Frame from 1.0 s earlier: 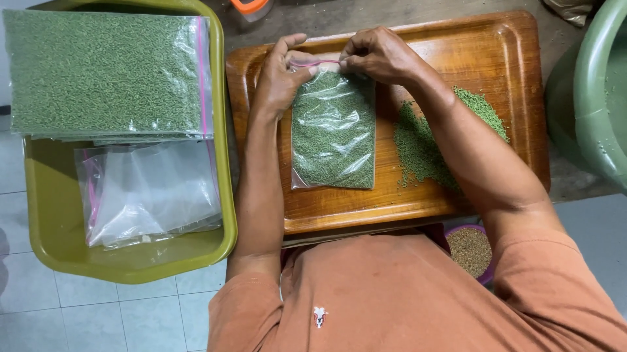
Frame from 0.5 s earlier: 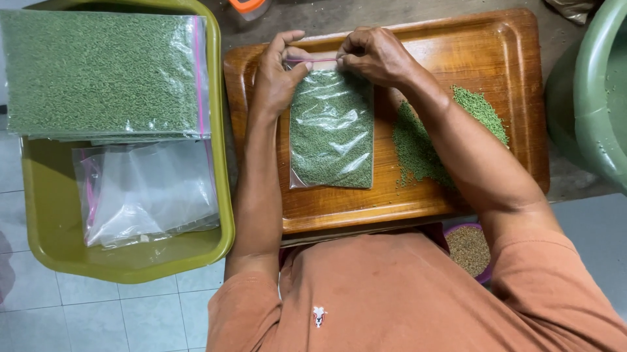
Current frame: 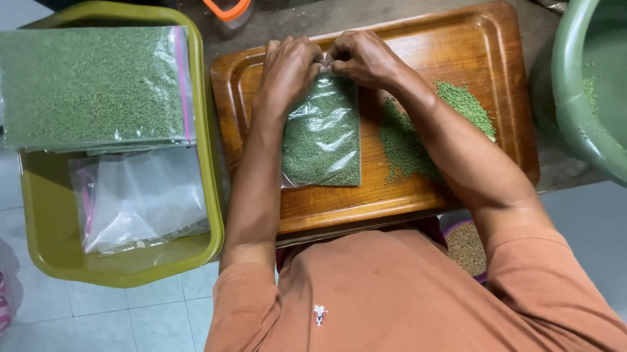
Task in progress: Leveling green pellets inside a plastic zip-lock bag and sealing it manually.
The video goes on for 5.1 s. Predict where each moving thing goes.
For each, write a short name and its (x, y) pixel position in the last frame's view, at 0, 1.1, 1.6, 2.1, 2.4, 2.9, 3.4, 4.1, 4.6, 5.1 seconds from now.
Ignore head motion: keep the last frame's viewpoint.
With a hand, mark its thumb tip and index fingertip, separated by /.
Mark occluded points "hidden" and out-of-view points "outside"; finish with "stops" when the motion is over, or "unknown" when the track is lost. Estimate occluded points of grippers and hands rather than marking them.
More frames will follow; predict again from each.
left hand: (324, 72)/(318, 75) (308, 70)/(307, 64) (304, 70)/(300, 68) (294, 68)/(290, 69) (287, 63)/(284, 70) (283, 65)/(279, 70) stops
right hand: (328, 69)/(330, 65) (331, 66)/(332, 66) (325, 67)/(328, 69) (326, 69)/(329, 70) (329, 68)/(331, 69) (335, 69)/(339, 69) (335, 70)/(341, 68) (289, 65)/(294, 70) (297, 63)/(293, 68) (312, 62)/(310, 64)

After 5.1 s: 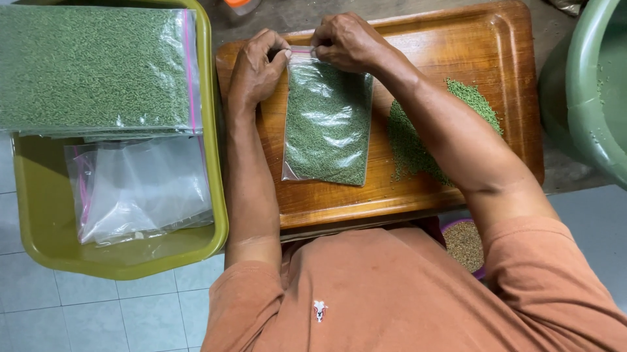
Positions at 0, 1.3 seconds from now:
right hand: (318, 51)/(316, 54) (394, 55)/(396, 52)

